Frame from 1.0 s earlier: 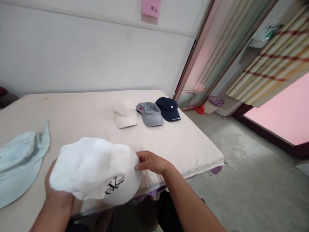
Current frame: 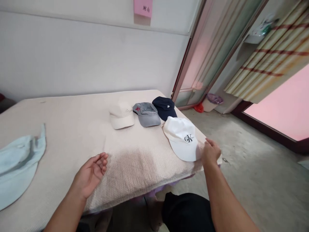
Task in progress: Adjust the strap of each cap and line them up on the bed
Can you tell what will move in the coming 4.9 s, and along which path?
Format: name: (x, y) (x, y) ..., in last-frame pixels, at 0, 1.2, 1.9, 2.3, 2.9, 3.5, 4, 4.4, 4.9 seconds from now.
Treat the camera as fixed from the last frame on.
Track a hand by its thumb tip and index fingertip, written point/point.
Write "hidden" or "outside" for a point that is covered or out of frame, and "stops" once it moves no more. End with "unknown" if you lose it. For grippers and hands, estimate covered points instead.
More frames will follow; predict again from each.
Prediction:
pale blue cap with polo logo: (17, 164) outside (91, 165) (80, 182) (63, 205) (59, 214) (66, 220) (64, 222) (61, 224)
left hand: (101, 158)/(104, 154) outside (73, 181)/(87, 180) (75, 168)/(84, 161) (72, 188)/(77, 172) (79, 174)/(87, 169) (89, 176)/(96, 171) (90, 179)/(93, 173) (87, 178)/(88, 179)
right hand: (205, 143)/(204, 139) (96, 170)/(91, 173) (121, 136)/(111, 140) (109, 157)/(102, 159) (114, 162)/(111, 159) (120, 149)/(119, 147) (112, 160)/(109, 157) (101, 168)/(100, 169) (95, 180)/(95, 180)

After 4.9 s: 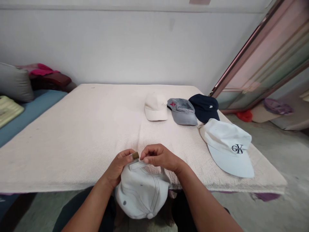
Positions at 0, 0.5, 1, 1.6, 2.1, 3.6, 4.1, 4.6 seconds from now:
left hand: (135, 157)/(134, 158) (134, 156)/(135, 156) (137, 157)/(136, 155) (137, 156)/(136, 158) (137, 156)/(136, 162) (139, 158)/(137, 164) (140, 159)/(143, 161) (136, 161)/(136, 158)
right hand: (144, 161)/(143, 161) (148, 152)/(150, 155) (147, 154)/(147, 157) (146, 158)/(148, 161) (146, 159)/(146, 161) (143, 158)/(145, 159) (142, 158)/(137, 155) (145, 161)/(147, 161)

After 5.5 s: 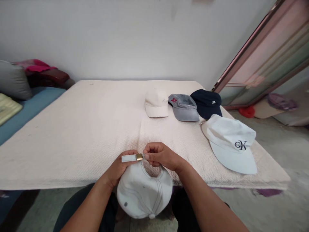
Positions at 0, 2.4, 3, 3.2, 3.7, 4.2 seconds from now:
pale blue cap with polo logo: (144, 189) (177, 146) (179, 144) stops
left hand: (141, 160)/(138, 160) (161, 148)/(162, 146) (159, 152)/(156, 149) (151, 157)/(151, 157) (87, 215)/(73, 152) unknown
right hand: (144, 157)/(148, 157) (184, 133)/(184, 135) (197, 133)/(195, 129) (187, 143)/(183, 138) (141, 177)/(159, 126) unknown

